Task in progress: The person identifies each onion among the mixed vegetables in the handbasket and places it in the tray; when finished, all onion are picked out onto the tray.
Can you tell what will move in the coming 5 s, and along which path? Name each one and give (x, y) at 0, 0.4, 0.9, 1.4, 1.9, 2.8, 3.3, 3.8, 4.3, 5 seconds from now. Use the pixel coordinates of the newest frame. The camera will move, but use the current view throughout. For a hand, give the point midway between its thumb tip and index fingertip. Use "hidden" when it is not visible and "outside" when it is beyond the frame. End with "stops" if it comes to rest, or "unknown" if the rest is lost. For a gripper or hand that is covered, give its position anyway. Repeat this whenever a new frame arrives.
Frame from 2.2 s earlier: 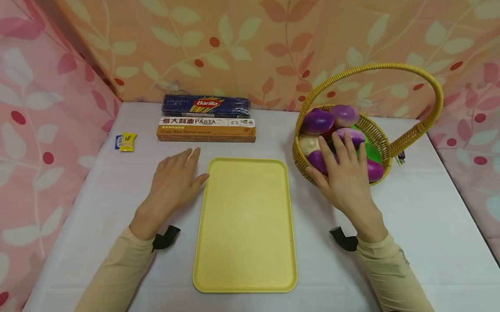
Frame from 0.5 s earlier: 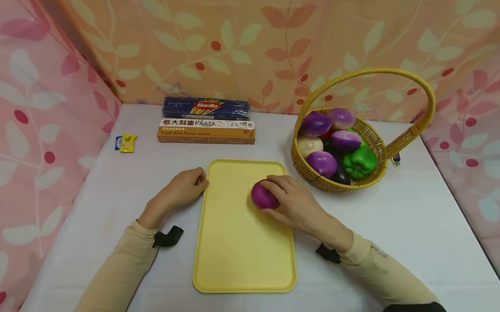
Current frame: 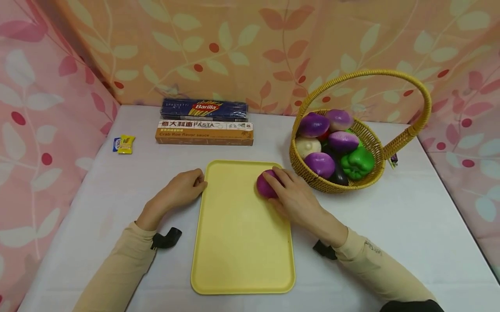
purple onion: (319, 166) (319, 166) (319, 166) (319, 166) (318, 162) (272, 221) (271, 216) (270, 209) stops
right hand: (265, 188) (266, 189) (266, 190) (317, 150) (317, 155) (270, 217) (266, 212) (268, 213) (270, 207) (342, 133)

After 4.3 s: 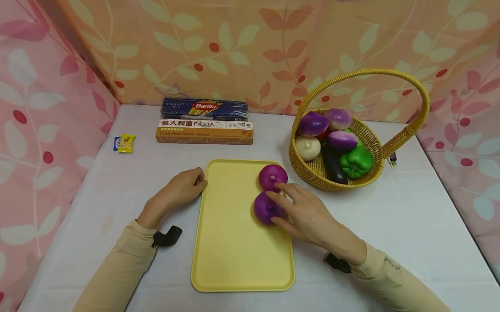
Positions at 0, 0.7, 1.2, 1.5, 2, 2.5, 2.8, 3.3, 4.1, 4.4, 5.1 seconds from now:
dark purple onion with pale base: (342, 141) (338, 140) (329, 143) (270, 175) (240, 183) (237, 180) stops
purple onion: (312, 124) (312, 124) (312, 124) (312, 124) (312, 124) (312, 124) (312, 124) (312, 124) (311, 124) (318, 128) (237, 207)
right hand: (270, 205) (341, 133) (330, 144) (268, 174) (233, 184) (234, 183) (234, 185) (267, 149) (314, 119) (317, 126) (237, 211)

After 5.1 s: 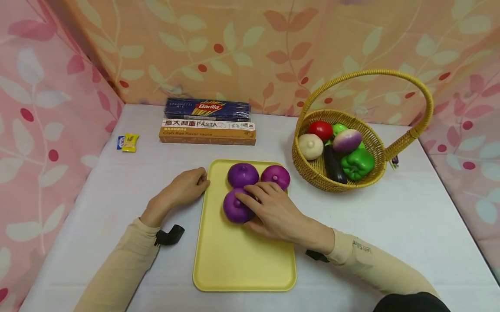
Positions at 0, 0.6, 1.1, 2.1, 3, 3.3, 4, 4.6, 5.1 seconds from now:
white onion with purple base: (347, 141) (347, 141) (347, 141) (334, 145) (239, 247) (237, 245) stops
right hand: (239, 210) (240, 211) (264, 181) (331, 142) (241, 252) (241, 249) (242, 243) (310, 138) (313, 148)

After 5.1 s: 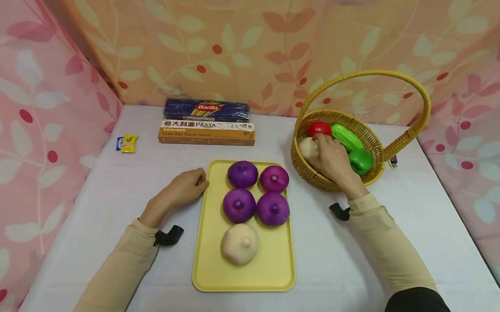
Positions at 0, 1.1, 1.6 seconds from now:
white onion: (309, 148) (270, 244) (271, 246)
right hand: (312, 148) (270, 251) (268, 255)

